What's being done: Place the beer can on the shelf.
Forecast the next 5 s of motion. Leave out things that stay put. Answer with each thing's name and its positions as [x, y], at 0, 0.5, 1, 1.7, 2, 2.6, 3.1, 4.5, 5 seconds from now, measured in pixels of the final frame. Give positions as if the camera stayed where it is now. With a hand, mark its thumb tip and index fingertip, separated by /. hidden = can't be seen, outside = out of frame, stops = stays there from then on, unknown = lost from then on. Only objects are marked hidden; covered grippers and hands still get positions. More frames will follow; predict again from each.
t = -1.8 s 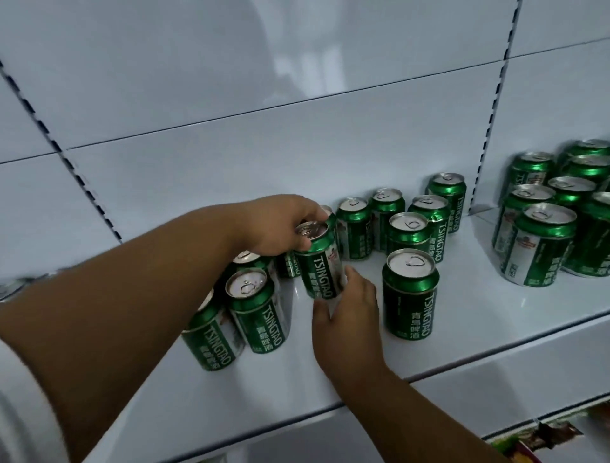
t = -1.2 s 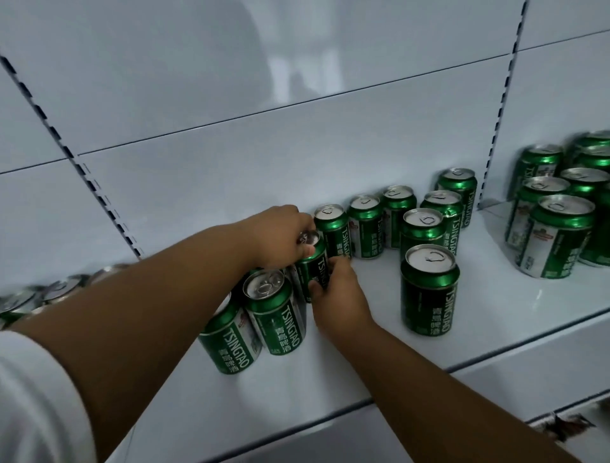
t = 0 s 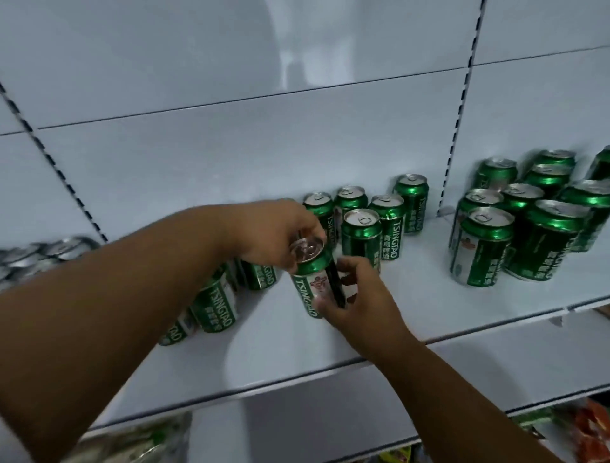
green Tsingtao beer can: [317, 279] [265, 282] [253, 283] [250, 298] [250, 298] [250, 298] [250, 298] [250, 298] [250, 284]
green Tsingtao beer can: [213, 304] [213, 304] [213, 304] [213, 304] [213, 304] [213, 304] [213, 304] [203, 294] [208, 297]
left hand: [296, 271]/[320, 244] [257, 261]/[283, 241] [234, 264]/[263, 241] [111, 261]/[141, 255] [126, 256]/[154, 247] [133, 245]/[164, 237] [135, 244]/[167, 235] [177, 304]/[168, 263] [209, 301]/[212, 253]
right hand: [312, 300]/[332, 266] [253, 296]/[279, 262] [235, 303]/[262, 266] [143, 249]/[165, 216] [146, 248]/[177, 218] [140, 247]/[170, 220] [143, 247]/[169, 222] [194, 294]/[189, 265] [237, 284]/[236, 254]

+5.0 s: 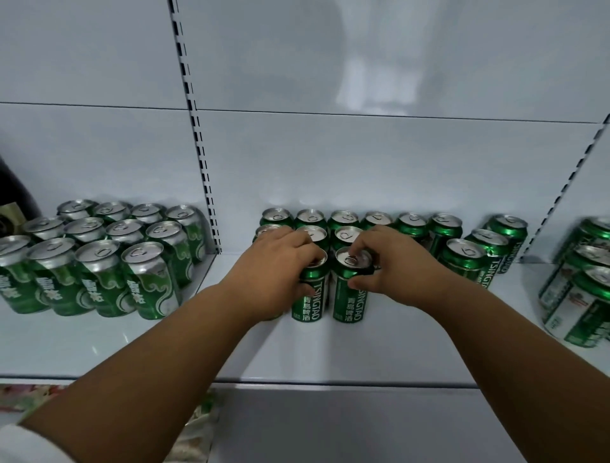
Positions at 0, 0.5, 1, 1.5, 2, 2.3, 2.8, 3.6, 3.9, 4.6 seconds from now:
green Tsingtao beer can: [462, 261] [462, 261] [462, 261] [462, 261] [462, 261] [462, 261] [462, 261] [462, 261] [462, 261] [446, 272]
left hand: [314, 292]/[323, 249] [353, 284]/[347, 219] [332, 231]/[322, 195] [251, 229]/[279, 239] [260, 265]/[249, 243] [277, 295]/[264, 250] [283, 295]/[268, 248] [307, 302]/[310, 256] [380, 268]/[385, 241] [461, 256]/[439, 243]
right hand: [346, 284]/[349, 255] [381, 246]/[353, 243] [354, 274]/[365, 261] [364, 248]/[363, 242] [362, 247]/[358, 243] [334, 272]/[358, 256] [337, 272]/[358, 256] [331, 295]/[375, 249] [405, 280]/[422, 266] [449, 286]/[465, 267]

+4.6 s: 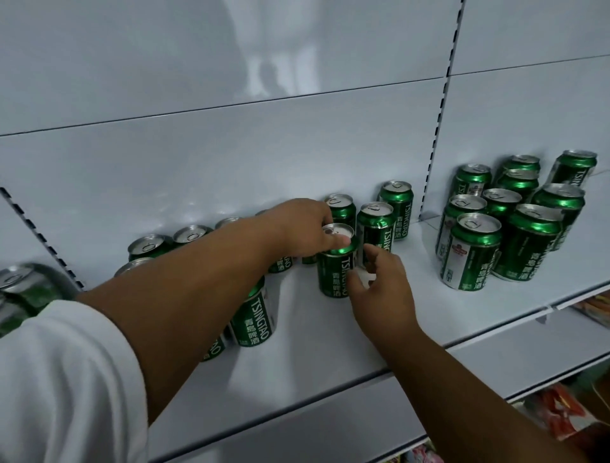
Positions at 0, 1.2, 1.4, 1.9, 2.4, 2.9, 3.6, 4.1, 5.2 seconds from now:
green Tsingtao beer can: [336, 261] [281, 260] [280, 260] [307, 262] stops
green Tsingtao beer can: [376, 229] [376, 229] [376, 229] [377, 237] [329, 265] [288, 294] stops
green Tsingtao beer can: [471, 251] [471, 251] [471, 251] [471, 251] [471, 251] [471, 251] [471, 251] [461, 254] [324, 253]
left hand: [349, 239]/[330, 228] [261, 241]/[298, 235] [272, 248]/[305, 233] [396, 225]/[389, 200] [351, 248]/[330, 228] [306, 284]/[294, 251] [433, 259]/[426, 234] [496, 248]/[468, 222] [326, 244]/[315, 225]
right hand: [348, 271]/[360, 246] [282, 286]/[294, 258] [286, 281]/[300, 254] [379, 254]/[387, 248] [322, 278]/[342, 252] [284, 307]/[304, 269] [439, 279]/[454, 260] [466, 269]/[483, 240] [317, 266]/[328, 247]

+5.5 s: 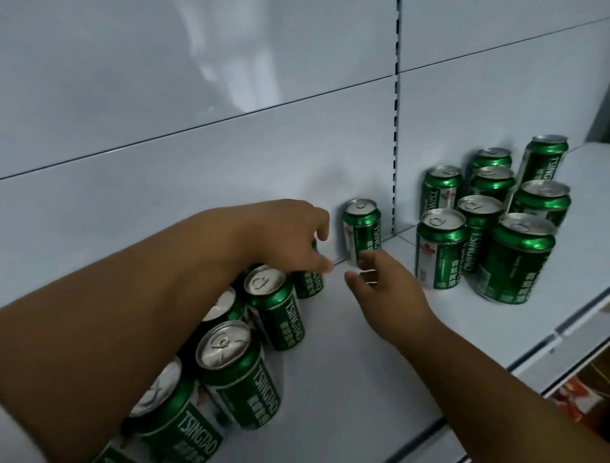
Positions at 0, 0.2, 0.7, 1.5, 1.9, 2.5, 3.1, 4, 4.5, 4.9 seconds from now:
green Tsingtao beer can: [362, 230] [367, 230] [367, 240] [298, 344] [293, 346] stops
green Tsingtao beer can: [440, 248] [440, 248] [440, 248] [440, 248] [440, 248] [445, 251] [366, 263] [324, 291] hidden hidden
left hand: [334, 266]/[326, 236] [363, 227]/[358, 203] [386, 224]/[372, 206] [305, 340]/[300, 299] [356, 319]/[346, 271] [473, 233]/[435, 220] [386, 247]/[366, 224] [341, 267]/[329, 229] [494, 252]/[484, 221] [568, 229]/[537, 206]
right hand: [344, 271]/[356, 249] [369, 260]/[379, 233] [373, 263]/[378, 233] [292, 371]/[309, 329] [360, 339]/[383, 293] [438, 282]/[468, 244] [371, 291]/[380, 254] [334, 301]/[350, 259] [499, 276]/[509, 255] [528, 260]/[537, 233]

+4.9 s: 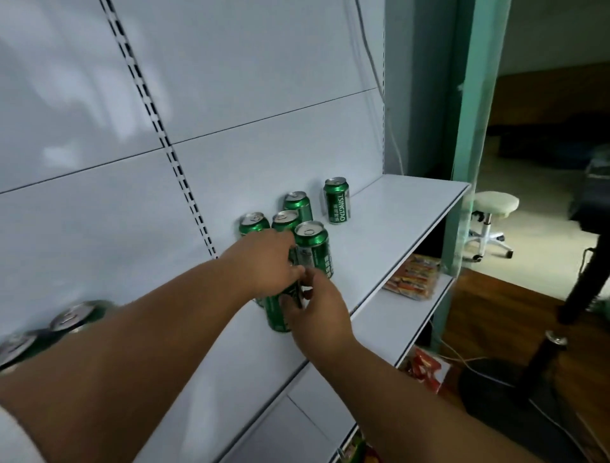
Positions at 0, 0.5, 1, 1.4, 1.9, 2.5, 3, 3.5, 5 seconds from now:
green Tsingtao beer can: [281, 301] [267, 297] [148, 354] [123, 374] [115, 380] [113, 395] [115, 400] hidden [112, 399]
green Tsingtao beer can: [264, 271] [264, 271] [264, 271] [264, 271] [264, 271] [264, 271] [264, 271] [265, 273] [140, 313]
left hand: [306, 265]/[293, 247] [275, 275]/[269, 263] [155, 312]/[123, 315] [94, 365]/[109, 331] [66, 386]/[107, 338] [65, 395]/[117, 346] [93, 390]/[132, 346] [253, 263]/[265, 230] [115, 305]/[135, 275]
right hand: [284, 294]/[293, 270] [259, 303]/[272, 277] [131, 382]/[157, 334] [81, 421]/[126, 360] [93, 426]/[127, 358] [112, 424]/[129, 374] [120, 412]/[153, 343] [269, 284]/[278, 256] [137, 331]/[142, 295]

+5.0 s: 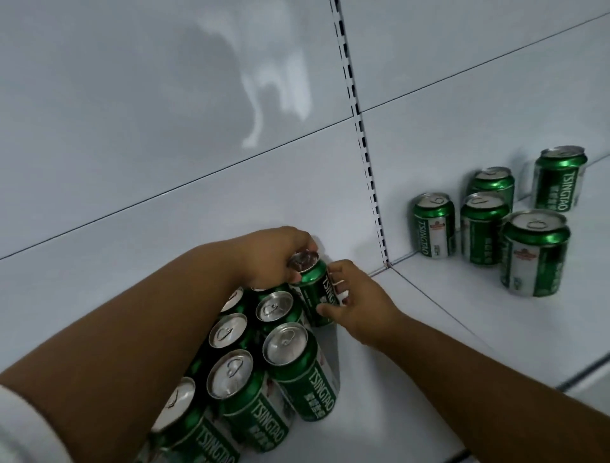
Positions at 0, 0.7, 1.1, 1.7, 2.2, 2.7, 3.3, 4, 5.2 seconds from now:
green Tsingtao beer can: [314, 288] [318, 288] [318, 275] stops
green Tsingtao beer can: [434, 225] [434, 225] [434, 225] [437, 224] [377, 257] [341, 303] [334, 324] [331, 306] [331, 306]
green Tsingtao beer can: [534, 253] [534, 253] [534, 253] [534, 253] [534, 253] [534, 253] [534, 253] [527, 249] [381, 336]
left hand: [299, 278]/[314, 252] [306, 280]/[316, 250] [383, 241]/[390, 219] [429, 222]/[449, 191] [391, 228]/[349, 233] [348, 281]/[315, 270] [357, 291]/[331, 254] [550, 268]/[497, 256] [420, 360]/[371, 345]
right hand: [315, 307]/[321, 273] [332, 277]/[337, 253] [412, 248]/[442, 223] [424, 248]/[452, 219] [366, 273]/[375, 245] [336, 325]/[341, 296] [348, 318]/[360, 280] [534, 248]/[536, 212] [370, 351]/[359, 307]

